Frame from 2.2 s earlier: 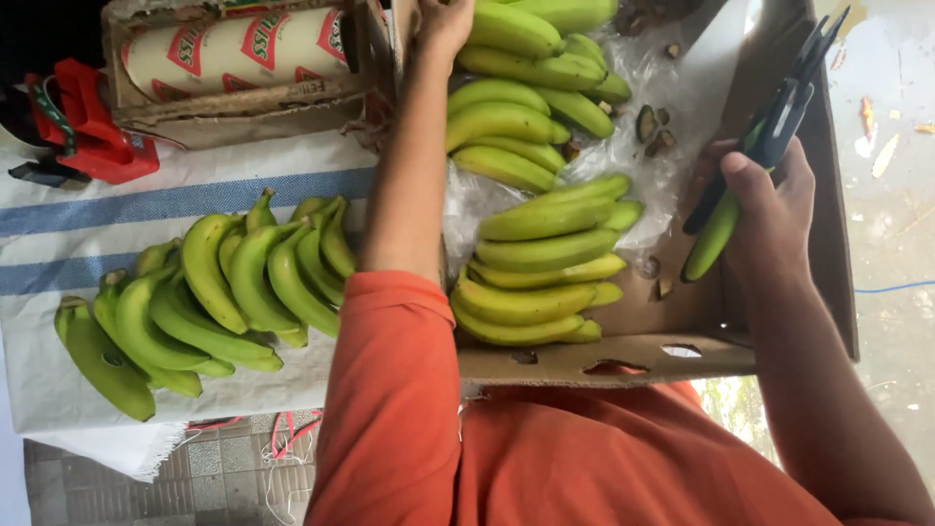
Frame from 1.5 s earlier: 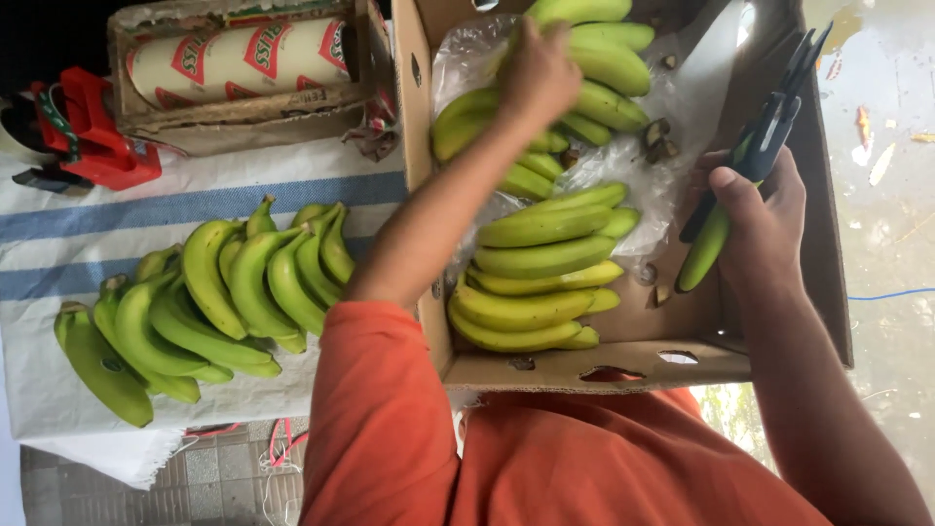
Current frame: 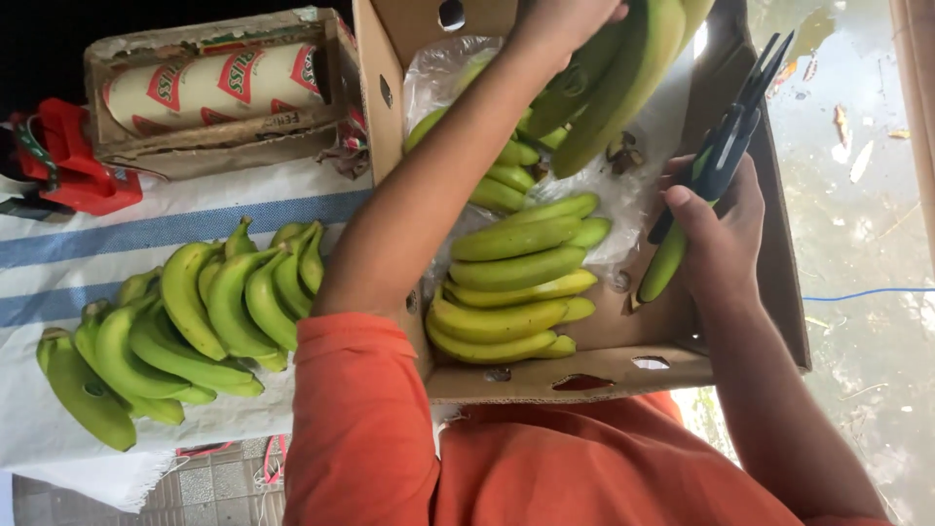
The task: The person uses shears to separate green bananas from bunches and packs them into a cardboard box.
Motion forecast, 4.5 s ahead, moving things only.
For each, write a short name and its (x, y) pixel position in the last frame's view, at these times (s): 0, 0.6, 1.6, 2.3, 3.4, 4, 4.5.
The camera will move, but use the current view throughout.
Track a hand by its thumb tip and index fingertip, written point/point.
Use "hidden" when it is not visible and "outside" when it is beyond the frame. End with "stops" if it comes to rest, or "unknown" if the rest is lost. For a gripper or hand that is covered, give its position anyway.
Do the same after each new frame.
green and black pruning shears: (716, 164) (733, 167) (753, 159) (782, 142) (588, 155) (572, 147) (558, 123)
green banana bunch with sticker: (587, 73) (544, 94) (619, 112) (618, 124) (499, 106) (491, 110) (490, 109)
right hand: (670, 187)/(690, 160) (690, 182)/(706, 162) (716, 162)/(730, 145) (733, 157)/(748, 141) (590, 177)/(552, 166) (584, 176)/(540, 160) (578, 130)/(524, 130)

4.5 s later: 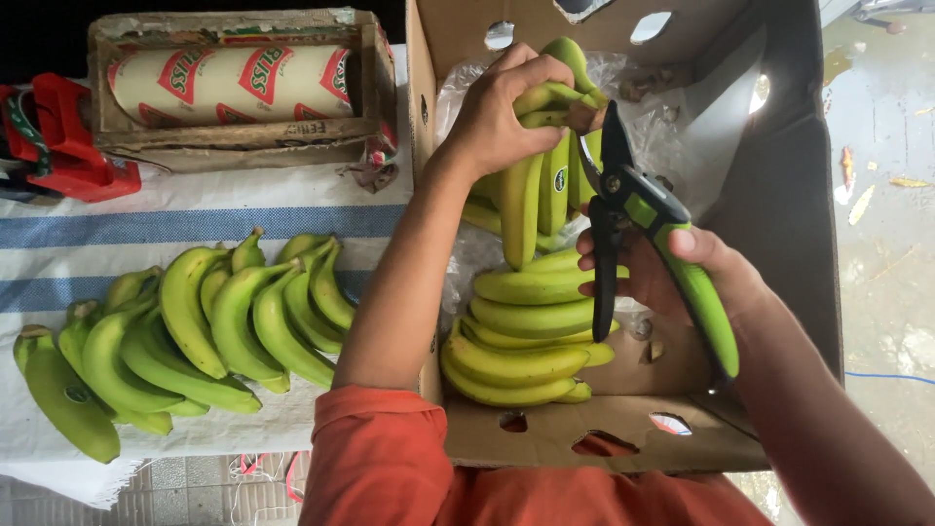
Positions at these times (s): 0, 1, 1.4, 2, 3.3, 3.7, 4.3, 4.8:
green and black pruning shears: (640, 216) (659, 222) (668, 225) (669, 209) (674, 199) (649, 202) (720, 198) (627, 172)
green banana bunch with sticker: (544, 164) (549, 159) (548, 162) (549, 158) (554, 158) (547, 159) (557, 132) (560, 181)
left hand: (557, 132)/(569, 93) (564, 142)/(582, 107) (567, 144)/(583, 113) (572, 147)/(581, 109) (583, 145)/(579, 104) (562, 139)/(563, 100) (512, 76)/(499, 40) (549, 116)/(543, 88)
right hand: (671, 239)/(592, 208) (667, 230)/(609, 219) (675, 231)/(622, 226) (653, 210)/(635, 228) (669, 210)/(637, 230) (661, 218)/(613, 238) (730, 245)/(654, 213) (611, 194)/(595, 209)

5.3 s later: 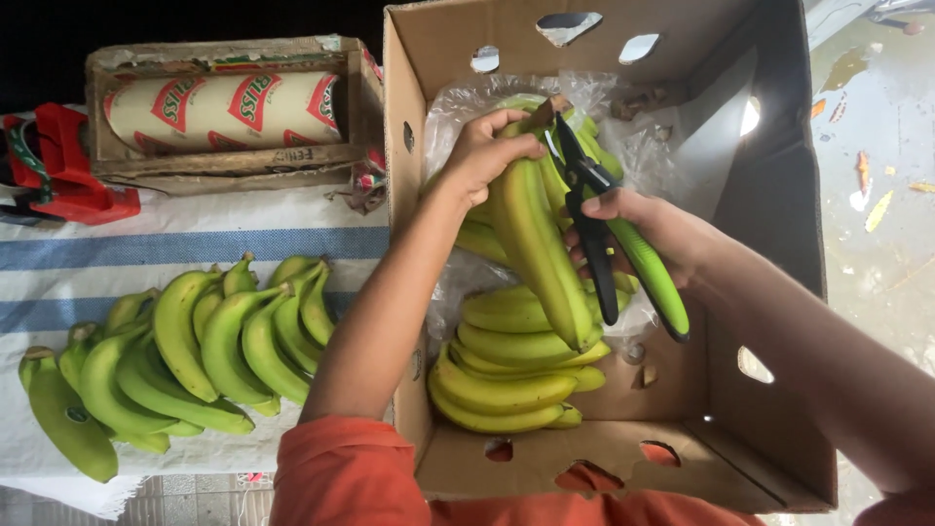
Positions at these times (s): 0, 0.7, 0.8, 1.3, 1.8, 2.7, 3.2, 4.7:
green and black pruning shears: (596, 193) (590, 182) (590, 182) (591, 178) (590, 171) (667, 158) (637, 206) hidden
green banana bunch with sticker: (546, 216) (545, 216) (544, 216) (548, 219) (545, 216) (564, 210) (562, 222) (604, 181)
left hand: (542, 149)/(536, 120) (536, 148)/(532, 121) (534, 148)/(531, 120) (535, 150)/(531, 121) (537, 152)/(533, 121) (533, 148)/(531, 121) (542, 165)/(539, 128) (524, 164)/(485, 105)
right hand: (584, 209)/(566, 221) (578, 189)/(559, 204) (581, 184)/(557, 199) (587, 182)/(559, 196) (583, 178)/(560, 194) (630, 175)/(691, 141) (590, 166)/(573, 97) (642, 140)/(640, 104)

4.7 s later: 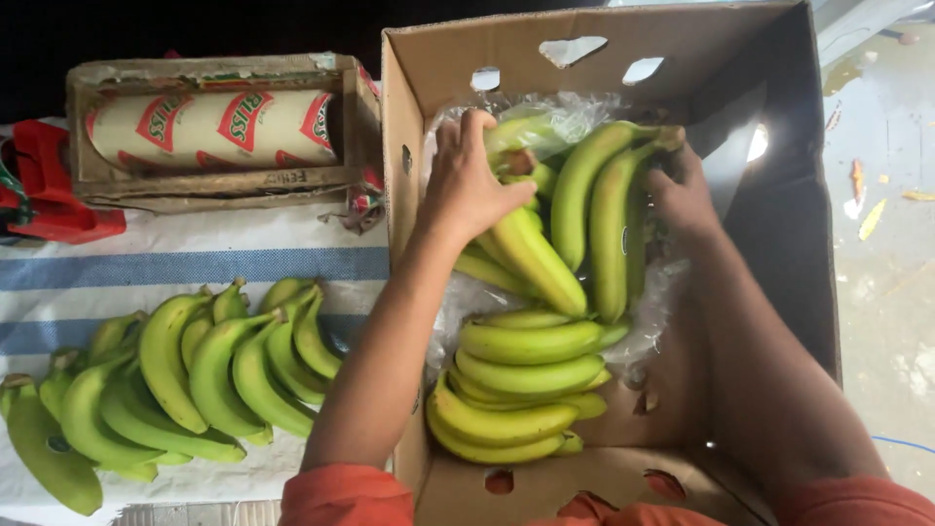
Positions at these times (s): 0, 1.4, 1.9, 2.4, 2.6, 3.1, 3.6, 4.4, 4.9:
green and black pruning shears: hidden (801, 205) (683, 281) (713, 297) (711, 293) (690, 304) (661, 325) (673, 316) (673, 318)
green banana bunch with sticker: (606, 205) (626, 193) stops
small green banana cluster: (523, 245) (562, 278) (550, 399) (550, 399) (579, 358) (591, 355) (622, 496) outside (647, 455)
left hand: (529, 199)/(488, 139) (563, 208)/(559, 178) (676, 341)/(653, 314) (581, 250)/(470, 211) (579, 235)/(467, 222) (585, 222)/(488, 181) (617, 251)/(535, 151) (634, 275)/(579, 174) (636, 283)/(597, 191)
right hand: (647, 169)/(644, 131) (756, 259)/(782, 226) (726, 333)/(696, 265) (698, 310)/(673, 286) (686, 315)/(667, 279) (672, 344)/(657, 307) (641, 381)/(632, 307) (661, 369)/(643, 304) (661, 344)/(642, 329)

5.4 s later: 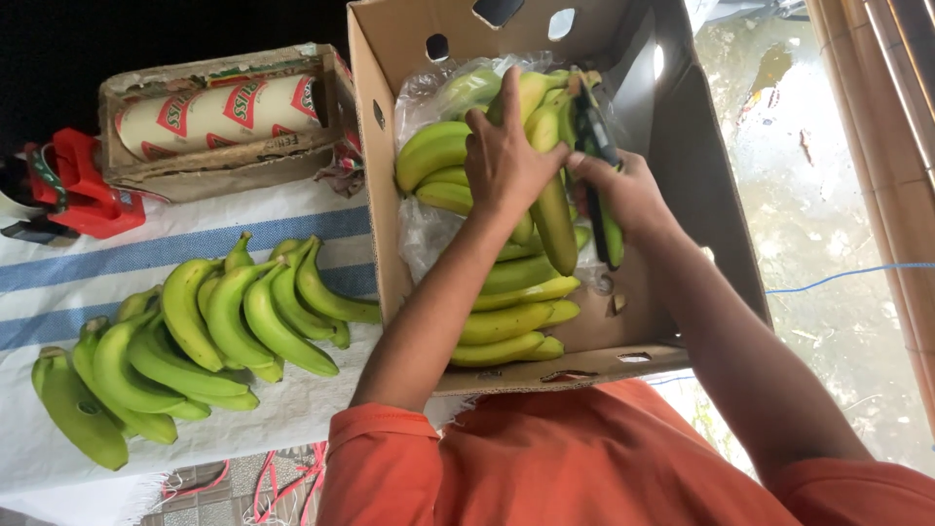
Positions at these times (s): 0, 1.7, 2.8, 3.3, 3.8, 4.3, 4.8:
green and black pruning shears: (596, 158) hidden hidden hidden (645, 218) (692, 145) (733, 139)
green banana bunch with sticker: (565, 123) (565, 123) (565, 123) (565, 123) (565, 123) (565, 123) (579, 157)
small green banana cluster: (544, 168) (276, 414) (25, 402) (42, 400) (27, 408) stops
left hand: (567, 147)/(513, 67) (242, 336)/(285, 282) (18, 370)/outside (38, 358)/(2, 351) (15, 241)/outside (530, 107)/(508, 68) (609, 113)/(563, 54)
right hand: (571, 161)/(578, 179) (550, 154)/(551, 158) unknown

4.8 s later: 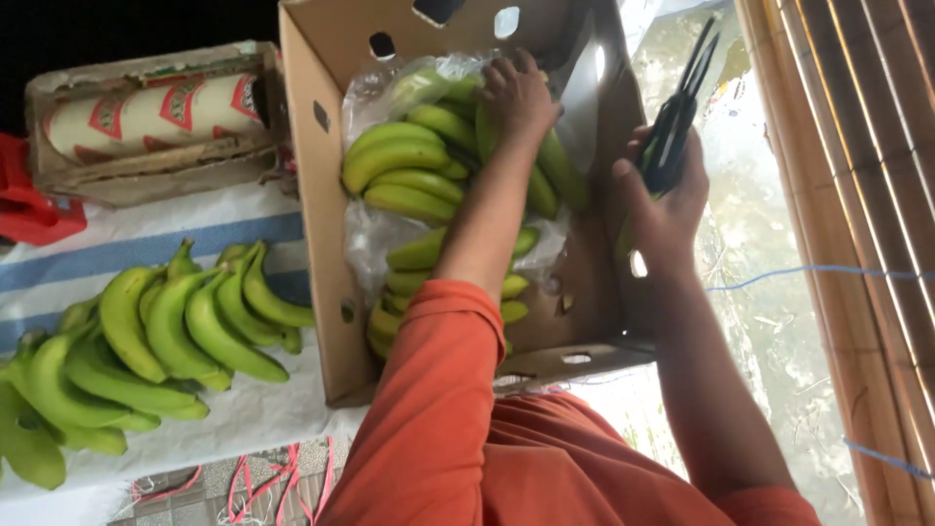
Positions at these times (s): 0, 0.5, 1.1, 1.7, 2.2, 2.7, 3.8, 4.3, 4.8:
green and black pruning shears: (665, 143) (656, 134) (653, 144) (506, 268) (491, 253) (474, 215) (558, 192) (521, 178) (521, 201)
green banana bunch with sticker: (538, 153) (513, 151) (488, 180) (406, 182) (419, 208) (426, 214) (412, 227) (445, 216) (472, 192)
left hand: (566, 109)/(518, 49) (513, 113)/(489, 66) (460, 116)/(455, 68) (419, 157)/(380, 126) (388, 152)/(387, 118) (420, 159)/(405, 143) (396, 169)/(391, 113) (457, 168)/(449, 123) (501, 182)/(474, 157)
right hand: (620, 162)/(643, 137) (610, 158)/(641, 115) (615, 172)/(615, 142) (509, 313)/(478, 282) (512, 309)/(466, 263) (475, 229)/(452, 228) (561, 257)/(519, 177) (543, 185)/(480, 170) (535, 178)/(483, 188)

